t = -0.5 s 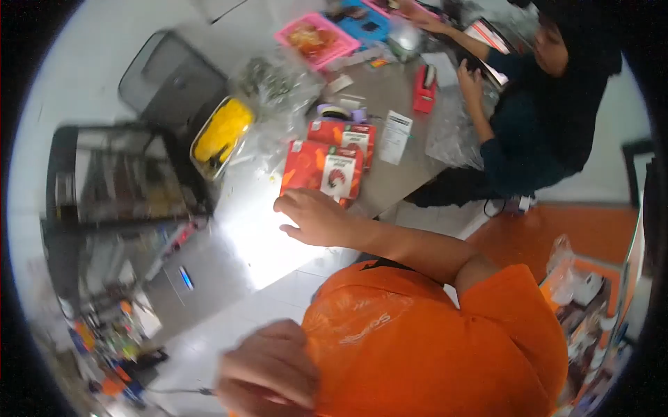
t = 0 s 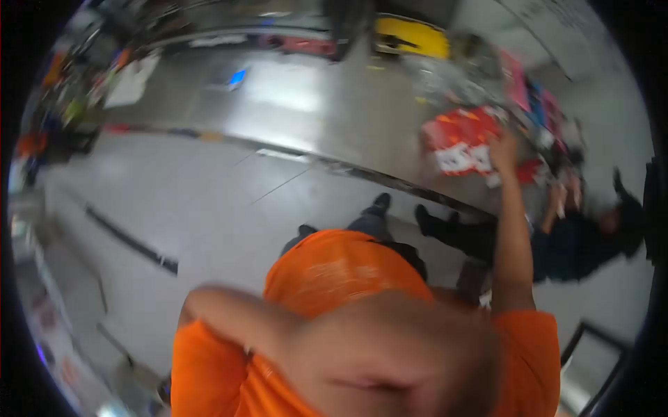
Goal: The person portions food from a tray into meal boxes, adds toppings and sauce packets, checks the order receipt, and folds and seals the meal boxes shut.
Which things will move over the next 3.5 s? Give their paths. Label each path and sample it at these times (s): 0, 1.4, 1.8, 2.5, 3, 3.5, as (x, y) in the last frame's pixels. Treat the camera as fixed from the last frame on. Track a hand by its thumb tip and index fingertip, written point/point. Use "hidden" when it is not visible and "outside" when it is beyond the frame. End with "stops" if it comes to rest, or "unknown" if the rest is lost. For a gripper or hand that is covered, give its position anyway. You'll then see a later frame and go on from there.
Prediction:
sliding glass door of food warmer: (287, 15) outside (93, 40) hidden hidden hidden
left hand: outside (140, 234)/(143, 238) (104, 215)/(107, 216) (90, 261)/(93, 263) (59, 228)/(61, 228) (60, 230)/(60, 231)
right hand: (489, 130)/(497, 127) (156, 12)/outside (126, 32)/(135, 11) (43, 194)/(43, 193) (49, 183)/(50, 180) (39, 188)/(40, 187)

